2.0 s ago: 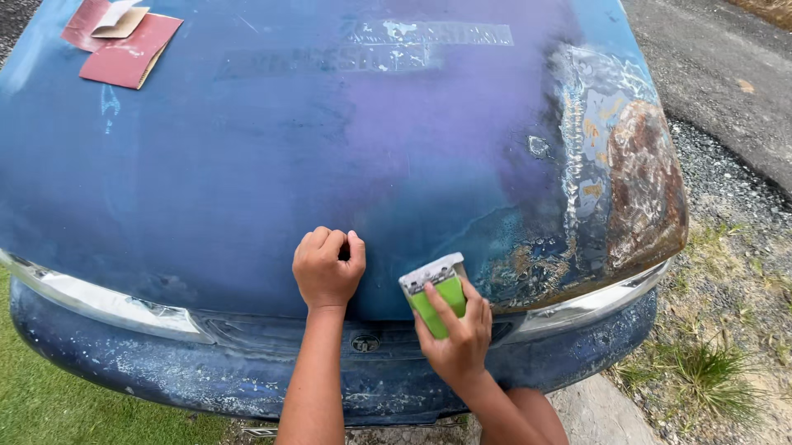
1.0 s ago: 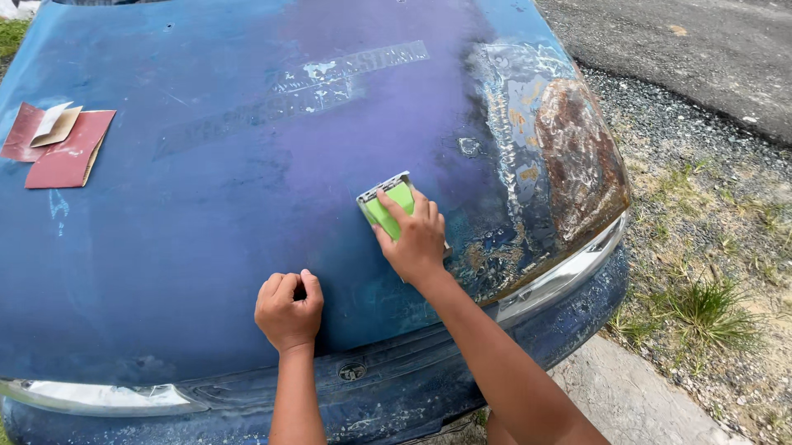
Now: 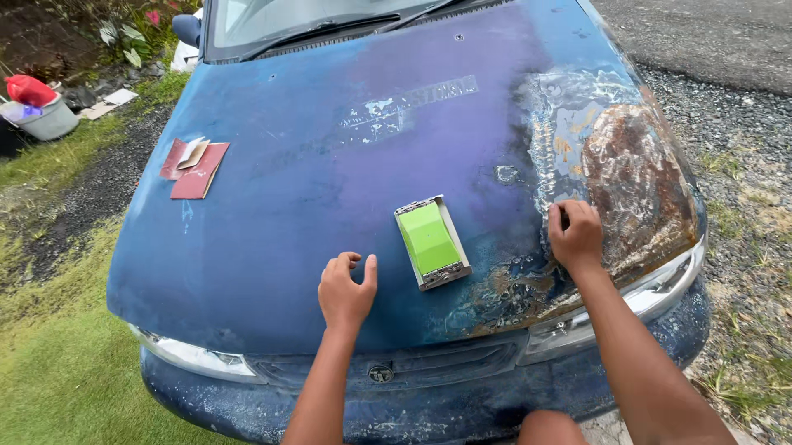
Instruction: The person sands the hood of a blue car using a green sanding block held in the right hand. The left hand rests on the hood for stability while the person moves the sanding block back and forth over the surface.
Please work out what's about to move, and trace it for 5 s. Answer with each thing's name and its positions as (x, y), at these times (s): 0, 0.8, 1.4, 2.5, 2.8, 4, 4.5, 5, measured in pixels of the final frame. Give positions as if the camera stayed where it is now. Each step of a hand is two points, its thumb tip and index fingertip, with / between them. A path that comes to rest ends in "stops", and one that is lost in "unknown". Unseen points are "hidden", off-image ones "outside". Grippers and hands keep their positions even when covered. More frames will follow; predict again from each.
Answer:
green sanding block: (432, 242) (455, 289) (460, 297) (459, 266) (444, 235) (464, 286) (467, 285) (452, 238)
left hand: (372, 259)/(362, 264) (465, 305)/(470, 267) (468, 315)/(477, 279) (470, 278)/(474, 242) (454, 238)/(452, 205) (470, 298)/(475, 263) (473, 303)/(479, 267) (464, 246)/(459, 210)

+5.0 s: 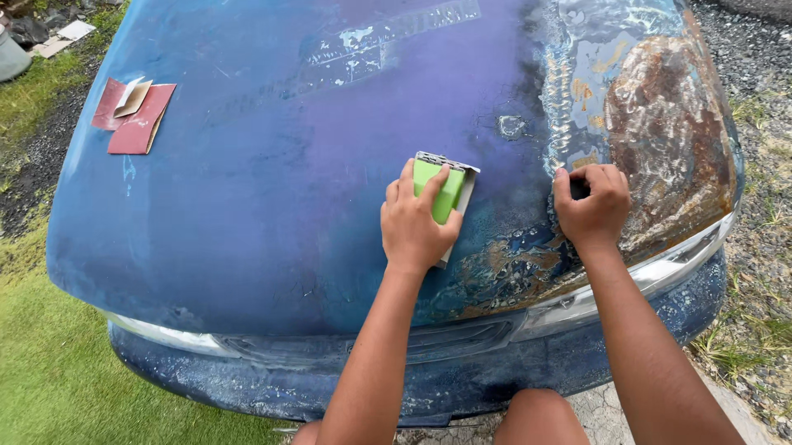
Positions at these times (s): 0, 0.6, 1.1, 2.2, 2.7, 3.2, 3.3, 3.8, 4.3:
green sanding block: (437, 203) (436, 188) (372, 314) (387, 216) (401, 259) (412, 280) (405, 224) (420, 263) (420, 300)
left hand: (450, 213)/(446, 169) (453, 196)/(446, 156) (389, 325)/(374, 294) (406, 215)/(402, 184) (419, 262)/(420, 235) (425, 286)/(435, 265) (420, 227)/(423, 199) (434, 274)/(443, 251) (435, 312)/(451, 301)

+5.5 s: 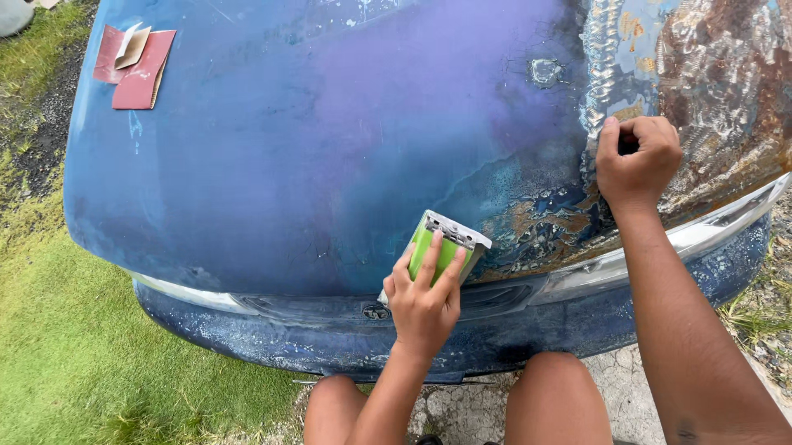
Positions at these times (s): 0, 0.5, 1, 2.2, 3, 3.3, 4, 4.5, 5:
green sanding block: (438, 261) (437, 277) (429, 222) (343, 278) (311, 268) (306, 259) (302, 261) (301, 282) (310, 319)
left hand: (448, 270)/(465, 251) (451, 292)/(464, 275) (446, 228)/(451, 202) (365, 279)/(353, 259) (329, 272)/(322, 253) (322, 264)/(312, 241) (320, 263)/(308, 241) (319, 281)/(307, 265) (329, 320)/(321, 305)
right hand: (614, 119)/(615, 139) (615, 119)/(615, 138) (614, 119)/(617, 138) (603, 115)/(616, 130) (505, 109)/(520, 122) (393, 180)/(395, 176) (358, 175)/(372, 182) (354, 191)/(367, 185) (356, 190)/(367, 185)

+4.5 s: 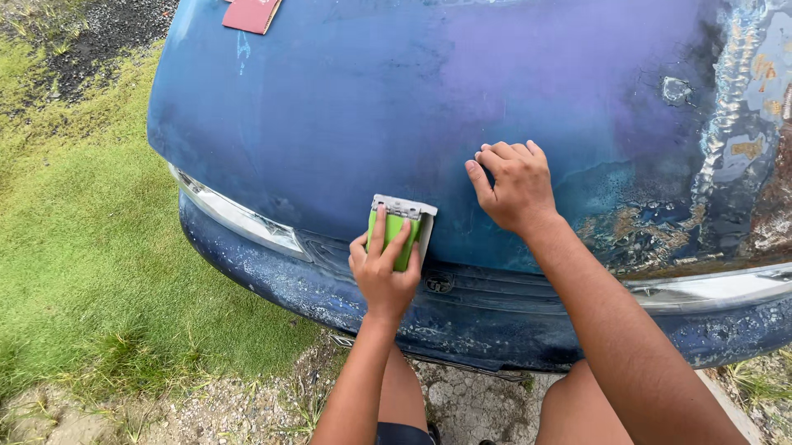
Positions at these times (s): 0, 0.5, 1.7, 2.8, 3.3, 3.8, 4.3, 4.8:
green sanding block: (396, 239) (398, 275) (400, 174) (422, 253) (416, 261) (401, 233) (406, 212) (399, 194)
left hand: (411, 243)/(409, 223) (414, 282)/(415, 265) (415, 173)/(415, 148) (436, 258)/(442, 238) (432, 266)/(431, 247) (418, 236)/(412, 219) (421, 214)/(418, 197) (416, 188)/(408, 166)
right hand: (471, 163)/(477, 162) (475, 163)/(477, 162) (476, 161)/(477, 161) (484, 153)/(481, 166) (478, 164)/(475, 162) stops

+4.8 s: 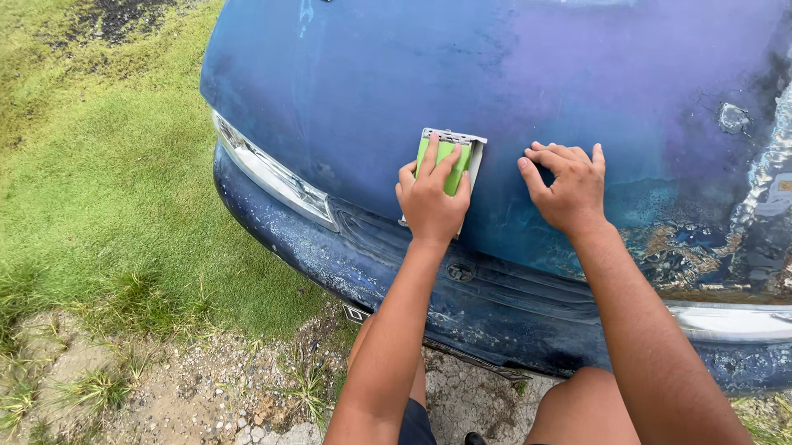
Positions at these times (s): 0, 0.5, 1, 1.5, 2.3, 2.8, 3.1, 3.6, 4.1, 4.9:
green sanding block: (443, 177) (448, 198) (449, 227) (440, 256) (454, 179) (453, 217) (458, 191) (467, 169) (460, 192) (452, 170)
left hand: (461, 173)/(458, 150) (465, 200)/(463, 179) (466, 233)/(466, 216) (456, 260)/(457, 247) (471, 177)/(474, 153) (471, 222)/(473, 202) (472, 198)/(475, 175) (482, 169)/(486, 140) (477, 196)/(479, 173) (467, 173)/(469, 148)

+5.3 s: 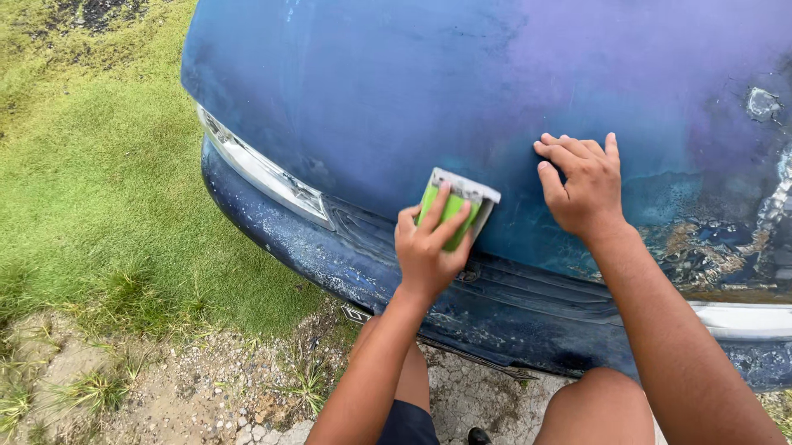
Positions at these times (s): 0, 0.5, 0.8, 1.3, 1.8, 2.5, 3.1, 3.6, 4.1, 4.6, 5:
green sanding block: (453, 215) (444, 249) (438, 170) (428, 167) (409, 208) (413, 171) (415, 168) (417, 219) (422, 266) (419, 244) (435, 174)
left hand: (467, 222)/(468, 207) (458, 260)/(463, 245) (454, 174)/(456, 149) (444, 171)/(449, 144) (425, 215)/(425, 199) (428, 175)/(430, 149) (431, 172)/(431, 145) (436, 224)/(434, 206) (439, 272)/(436, 261) (437, 252)/(433, 238) (451, 177)/(451, 153)

